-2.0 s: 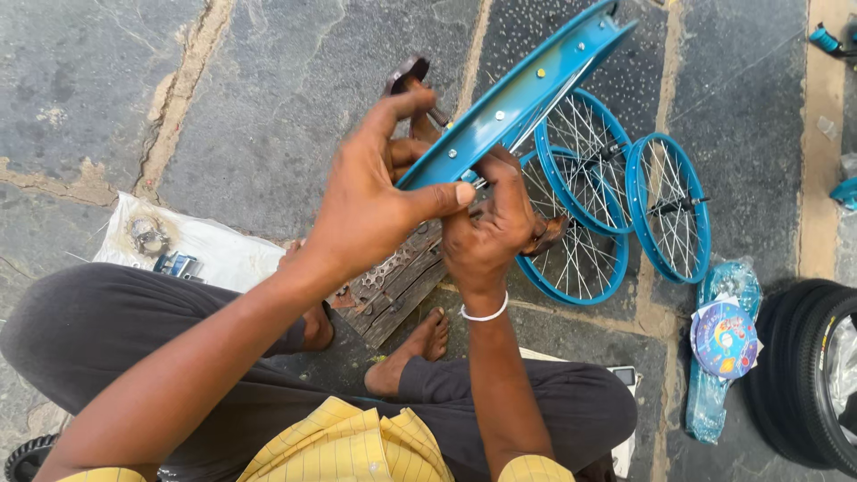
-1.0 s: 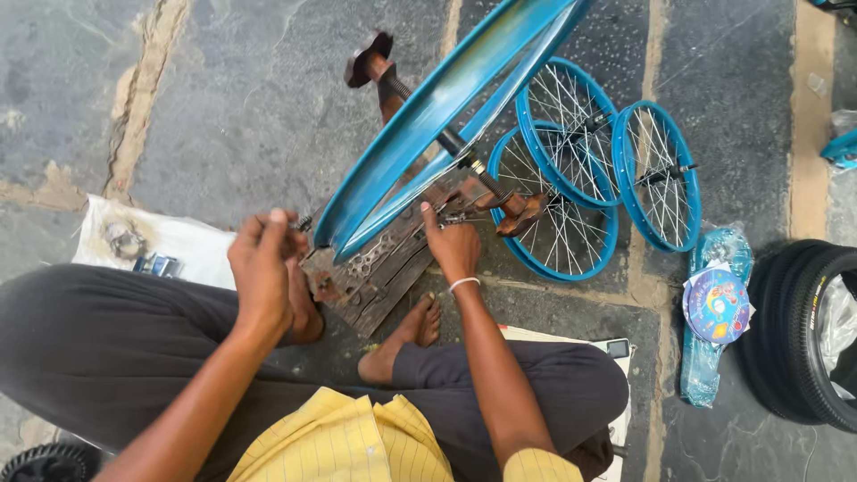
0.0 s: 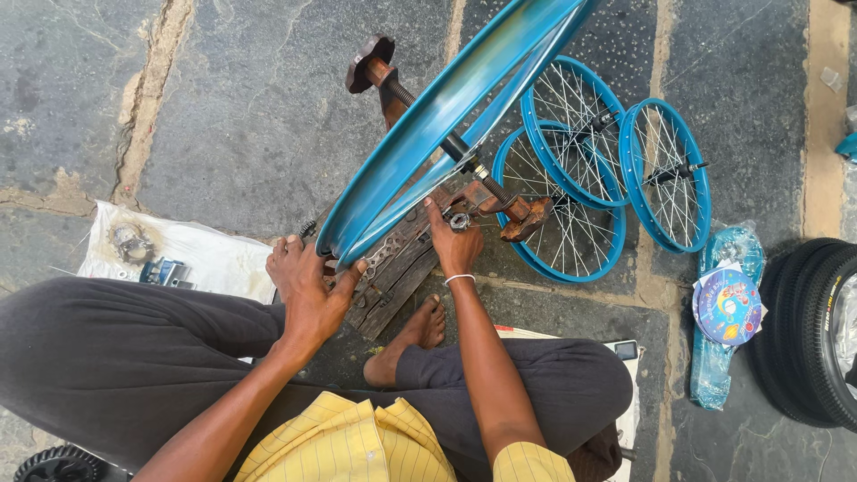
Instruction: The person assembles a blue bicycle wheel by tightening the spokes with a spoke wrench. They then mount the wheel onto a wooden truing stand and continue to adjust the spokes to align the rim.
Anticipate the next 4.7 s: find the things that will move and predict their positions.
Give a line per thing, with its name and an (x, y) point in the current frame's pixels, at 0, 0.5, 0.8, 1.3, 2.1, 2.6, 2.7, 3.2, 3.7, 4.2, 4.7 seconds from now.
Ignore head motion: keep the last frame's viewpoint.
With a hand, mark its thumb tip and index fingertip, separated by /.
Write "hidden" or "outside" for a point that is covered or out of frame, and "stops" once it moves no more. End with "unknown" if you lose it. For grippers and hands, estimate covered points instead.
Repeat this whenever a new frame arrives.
blue spoked bicycle wheel: (453, 126) (451, 125) (459, 107) (450, 130) (474, 125) (486, 128) (492, 135) (482, 135) (483, 134) (467, 118) (460, 127)
small round metal spoke wrench: (458, 222) (457, 223) (460, 221) (456, 226) (434, 202) (441, 195) (440, 196) (435, 201) (471, 212) (501, 221) (460, 285)
left hand: (363, 265)/(335, 242) (350, 255)/(326, 242) (411, 184)/(369, 105) (355, 270)/(337, 260) (398, 238)/(382, 163) (425, 225)/(403, 161) (430, 229)/(423, 168) (429, 227)/(406, 160) (431, 222)/(428, 153) (311, 186)/(331, 199) (411, 142)/(407, 140)
right hand: (426, 203)/(445, 224) (426, 202)/(444, 228) (430, 203)/(451, 210) (428, 206)/(446, 225) (405, 193)/(418, 164) (411, 187)/(440, 160) (410, 216)/(438, 182) (429, 201)/(421, 141) (403, 209)/(434, 167) (485, 235)/(495, 217) (453, 295)/(455, 288)

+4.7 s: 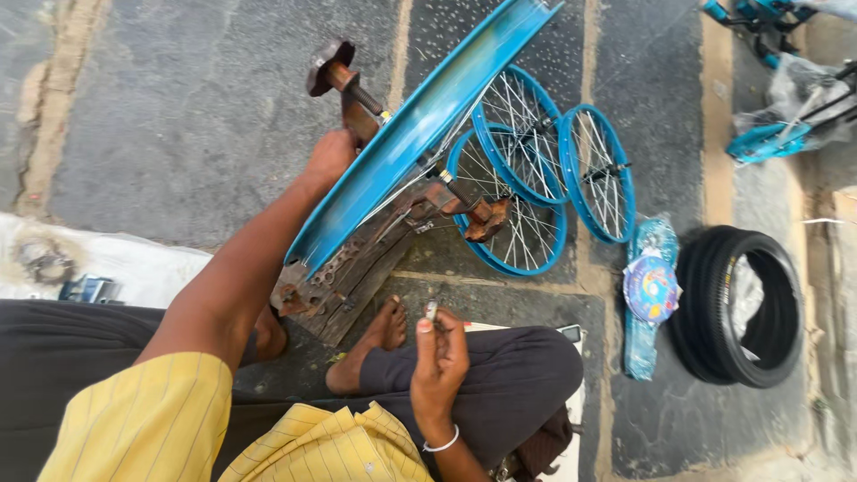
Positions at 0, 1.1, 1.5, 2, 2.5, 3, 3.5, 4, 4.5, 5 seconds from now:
blue spoked bicycle wheel: (418, 139) (427, 145) (427, 151) (422, 133) (416, 141) (443, 95) (454, 150) (470, 153) (474, 140) (481, 133)
small round metal spoke wrench: (430, 312) (333, 291) (334, 289) (331, 283) (321, 285) (368, 219) (404, 231) (428, 229) (434, 207) (486, 175)
left hand: (367, 153)/(362, 151) (388, 171)/(360, 170) (385, 171)/(356, 170) (383, 166)/(353, 166) (364, 164)/(347, 155) (296, 204)/(312, 202) (392, 257)/(370, 200) (417, 240)/(397, 189) (423, 228)/(392, 178) (426, 234)/(409, 131)
right hand: (423, 324)/(425, 315) (307, 284)/(335, 289) (318, 277)/(330, 278) (300, 269)/(335, 288) (312, 279)/(323, 268) (370, 238)/(377, 208) (384, 219)/(406, 199) (398, 207)/(426, 187) (405, 192)/(432, 169) (474, 184)/(493, 162)

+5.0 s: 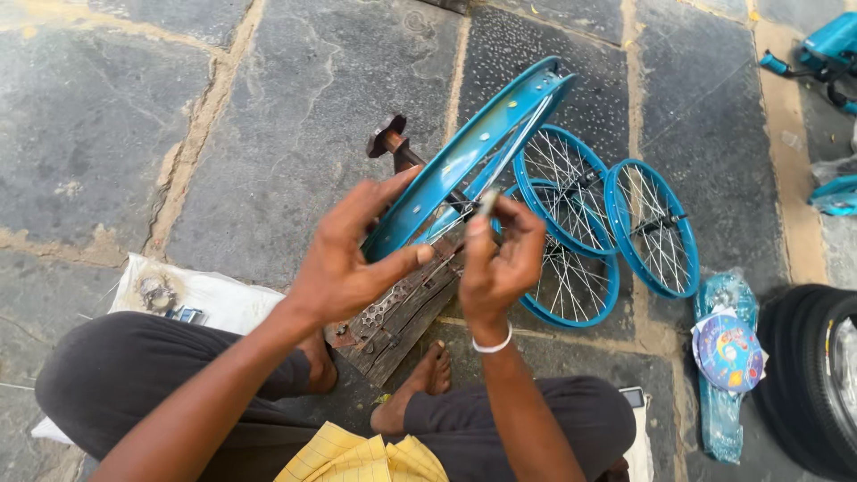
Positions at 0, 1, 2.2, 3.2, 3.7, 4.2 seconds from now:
blue spoked bicycle wheel: (466, 163) (457, 179) (452, 168) (442, 184) (439, 182) (438, 176)
small round metal spoke wrench: (486, 205) (442, 229) (459, 197) (422, 248) stops
left hand: (427, 242)/(413, 166) (429, 249)/(427, 214) (447, 206)/(431, 147) (318, 288)/(325, 291) (359, 306)/(340, 296) (355, 287)/(332, 284)
right hand: (475, 212)/(491, 194) (429, 232)/(445, 199) (451, 201)/(465, 187) (424, 262)/(424, 245) stops

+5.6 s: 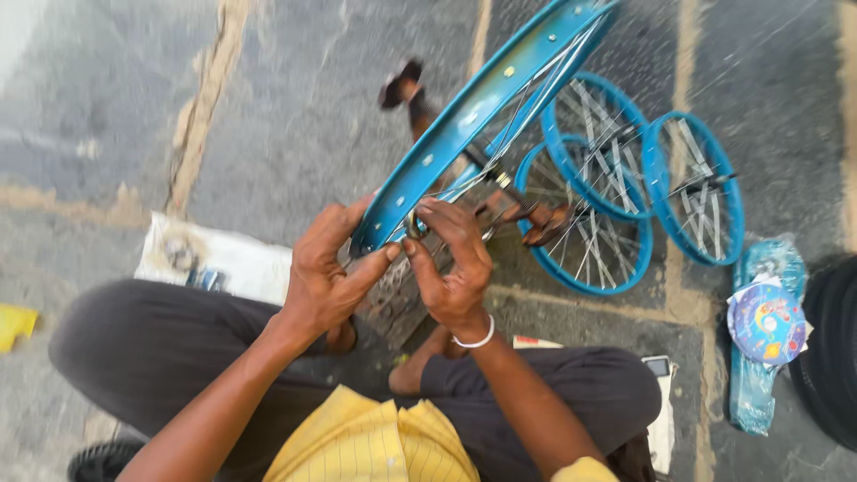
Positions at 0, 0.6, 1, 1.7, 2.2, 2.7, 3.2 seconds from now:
blue spoked bicycle wheel: (482, 127) (484, 143) (478, 149) (479, 150) (480, 145) (491, 151) (476, 147)
small round metal spoke wrench: (414, 225) (433, 215) (480, 174) (447, 213) (442, 215) stops
left hand: (393, 250)/(378, 194) (425, 235)/(399, 190) (419, 248)/(392, 152) (425, 234)/(407, 188) (422, 243)/(404, 194) (431, 248)/(430, 195) (425, 239)/(406, 181)
right hand: (412, 240)/(424, 213) (401, 209)/(425, 184) (468, 200)/(474, 179) (419, 213)/(418, 160) (424, 224)/(413, 176) (414, 247)/(437, 195) (413, 207)/(420, 174)

